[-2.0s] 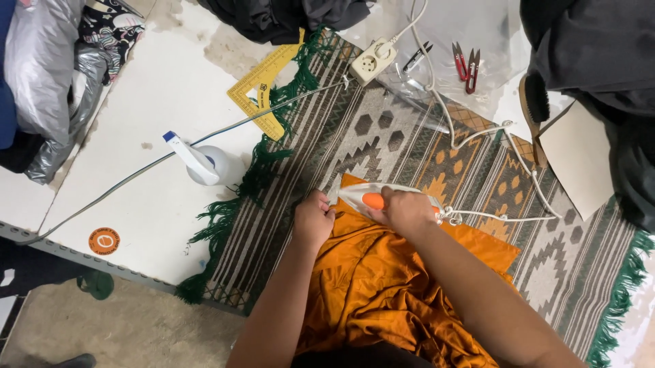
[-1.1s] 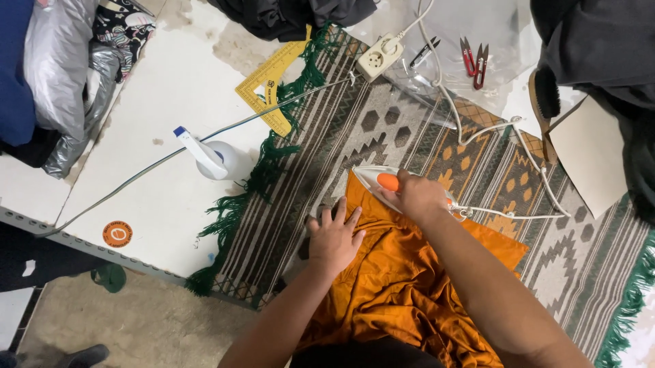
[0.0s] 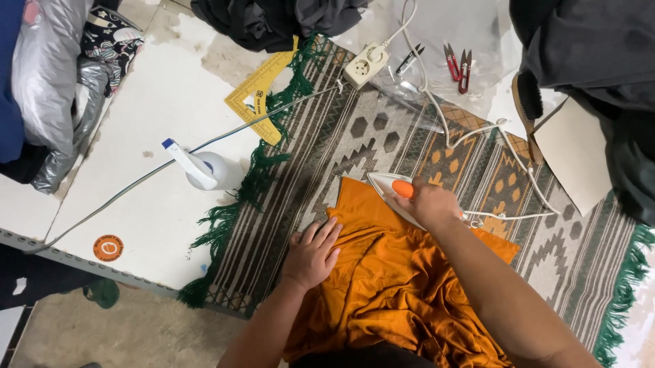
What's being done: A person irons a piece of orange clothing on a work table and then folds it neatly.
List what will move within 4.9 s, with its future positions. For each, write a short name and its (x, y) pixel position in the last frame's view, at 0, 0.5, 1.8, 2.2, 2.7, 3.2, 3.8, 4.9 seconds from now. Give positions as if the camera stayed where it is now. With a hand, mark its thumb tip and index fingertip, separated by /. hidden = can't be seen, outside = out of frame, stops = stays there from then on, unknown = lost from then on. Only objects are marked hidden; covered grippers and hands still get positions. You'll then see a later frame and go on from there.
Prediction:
white and orange iron: (411, 198) (379, 199) (508, 245) (515, 250) (496, 249) (482, 244) (479, 246) (504, 254)
left hand: (336, 249)/(340, 226) (337, 253)/(343, 234) (428, 211)/(447, 196) (384, 211)/(399, 194) (381, 210)/(403, 200) (385, 205)/(409, 197) (421, 219)/(457, 216) (409, 194)/(411, 200)
right hand: (393, 199)/(417, 196) (364, 213)/(383, 203) (514, 246)/(526, 248) (521, 251)/(533, 252) (498, 253)/(511, 254) (484, 248)/(498, 247) (478, 249)/(493, 247) (500, 257)/(517, 255)

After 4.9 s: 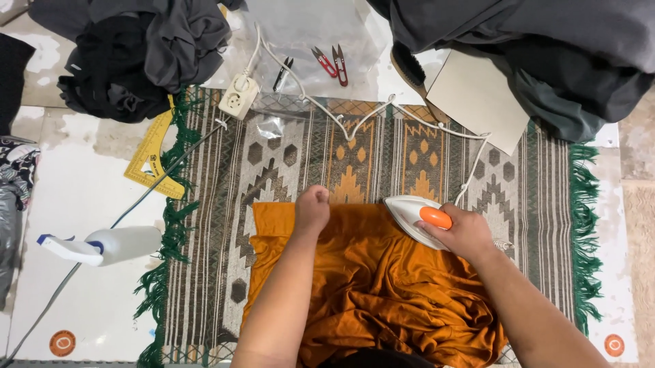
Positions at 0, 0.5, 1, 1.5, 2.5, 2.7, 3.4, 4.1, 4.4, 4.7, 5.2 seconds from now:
white and orange iron: (427, 222) (425, 224) (386, 214) (346, 208) (300, 220) (300, 219) (331, 212) (412, 216) (448, 217) (458, 217) (442, 221)
left hand: (324, 197)/(330, 200) (338, 221)/(340, 215) (321, 239)/(313, 218) (290, 279)/(291, 254) (285, 280)/(286, 261) (285, 280)/(286, 260) (288, 279)/(289, 259) (287, 278)/(290, 258) (326, 268)/(317, 259) (374, 292)/(366, 262) (362, 291)/(336, 266)
right hand: (422, 226)/(441, 218) (417, 229)/(438, 222) (375, 225)/(397, 212) (330, 217)/(356, 205) (288, 239)/(301, 216) (289, 238)/(304, 217) (317, 222)/(338, 207) (400, 228)/(418, 212) (437, 231)/(455, 216) (435, 217)/(459, 212) (420, 235)/(441, 223)

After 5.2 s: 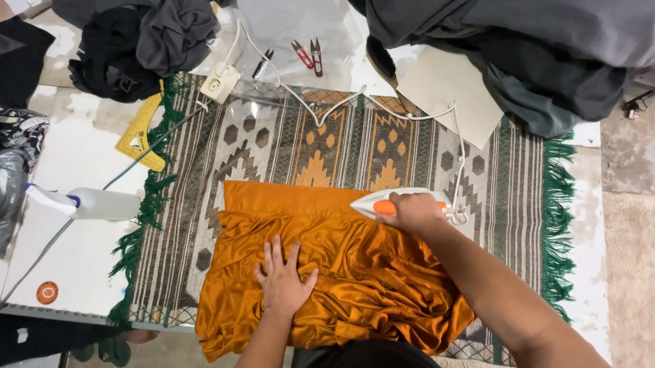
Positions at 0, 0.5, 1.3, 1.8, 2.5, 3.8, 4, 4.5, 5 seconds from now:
white and orange iron: (399, 206) (391, 195) (292, 202) (250, 190) (277, 209) (261, 186) (316, 179) (491, 198) (502, 205)
left hand: (317, 269)/(297, 244) (309, 276)/(292, 249) (271, 276)/(255, 246) (266, 279)/(262, 254) (212, 216)/(238, 201) (251, 241)/(249, 225) (250, 236)/(244, 224) (328, 226)/(313, 198) (325, 242)/(311, 218)
right hand: (375, 218)/(399, 209) (366, 197)/(395, 191) (278, 213)/(302, 202) (231, 204)/(261, 190) (276, 211)/(297, 200) (245, 201)/(268, 189) (294, 183)/(320, 175) (487, 208)/(512, 197) (500, 216)/(520, 201)

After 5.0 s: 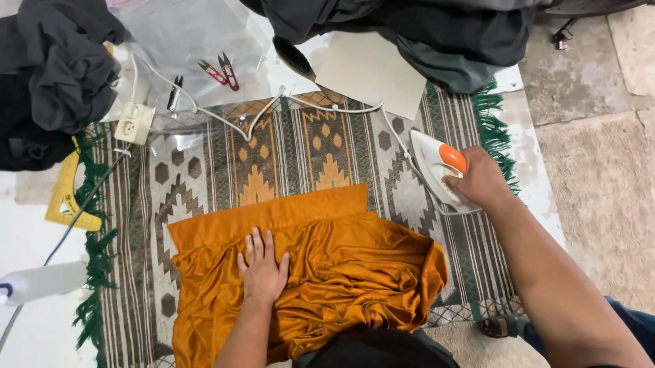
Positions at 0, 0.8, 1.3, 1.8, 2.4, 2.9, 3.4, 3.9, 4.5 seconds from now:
white and orange iron: (443, 170) (439, 181) (376, 122) (358, 129) (362, 133) stops
orange garment: (305, 276) (305, 276) (305, 276) (305, 276) (305, 276) (301, 275) (205, 251) (303, 239) (295, 242)
left hand: (286, 252)/(269, 232) (294, 262)/(275, 245) (290, 264)/(276, 244) (288, 264)/(274, 243) (231, 273)/(214, 258) (215, 267)/(201, 269) outside (182, 347)/(158, 331) (284, 287)/(284, 256)
right hand: (445, 181)/(460, 162) (435, 187)/(455, 175) (391, 131)/(397, 121) (366, 147)/(375, 142) (364, 162)/(385, 138) (358, 245)/(368, 242) (368, 161)/(365, 139) (401, 314)/(391, 289) (356, 284)/(374, 267)

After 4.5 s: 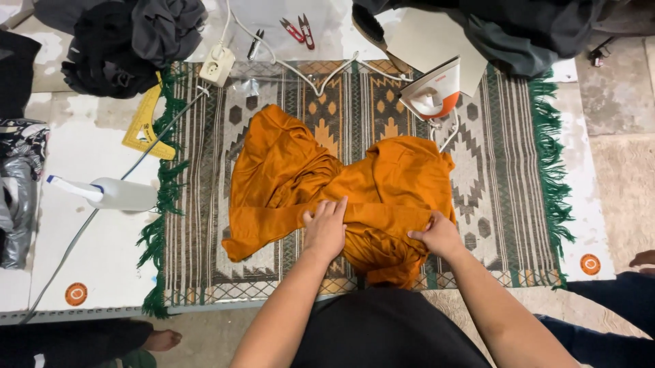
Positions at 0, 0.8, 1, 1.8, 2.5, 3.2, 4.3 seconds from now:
orange garment: (346, 196) (347, 197) (344, 199) (338, 205) (337, 207) (349, 210) (347, 203)
left hand: (343, 226)/(346, 198) (324, 243)/(328, 243) (311, 257)/(311, 245) (394, 248)/(402, 241) (379, 262)/(374, 259) (352, 269)/(356, 254) (273, 211)/(255, 205)
right hand: (406, 236)/(422, 225) (436, 244)/(424, 253) (436, 252)/(429, 254) (406, 251)/(406, 220) (417, 207)/(416, 220) (466, 172)/(464, 177) (375, 254)/(373, 248)

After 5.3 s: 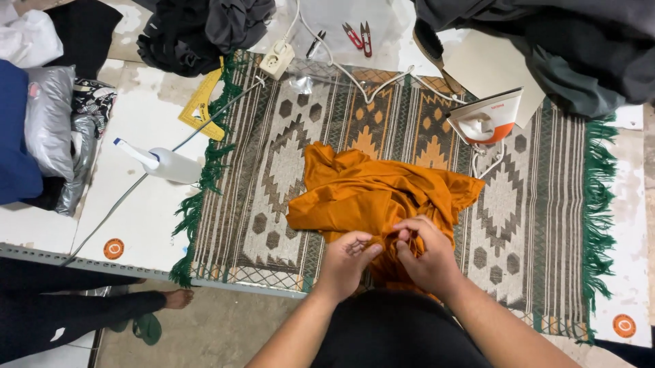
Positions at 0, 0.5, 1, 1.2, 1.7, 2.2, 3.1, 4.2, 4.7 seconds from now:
orange garment: (379, 204) (388, 202) (359, 229) (388, 219) (402, 208) (398, 206) (401, 204) (410, 210) (384, 217)
left hand: (383, 247)/(378, 240) (359, 219)/(365, 216) (288, 272)/(281, 244) (336, 214)/(339, 205) (362, 201)/(357, 204) (319, 201)/(321, 188) (346, 211)/(346, 200) (346, 215)/(343, 222) (327, 224)/(330, 217)
right hand: (398, 241)/(392, 225) (359, 245)/(366, 213) (391, 272)/(394, 234) (413, 260)/(403, 248) (348, 258)/(366, 224) (456, 173)/(467, 151) (437, 178)/(428, 180) (369, 254)/(378, 217) (458, 234)/(443, 210)

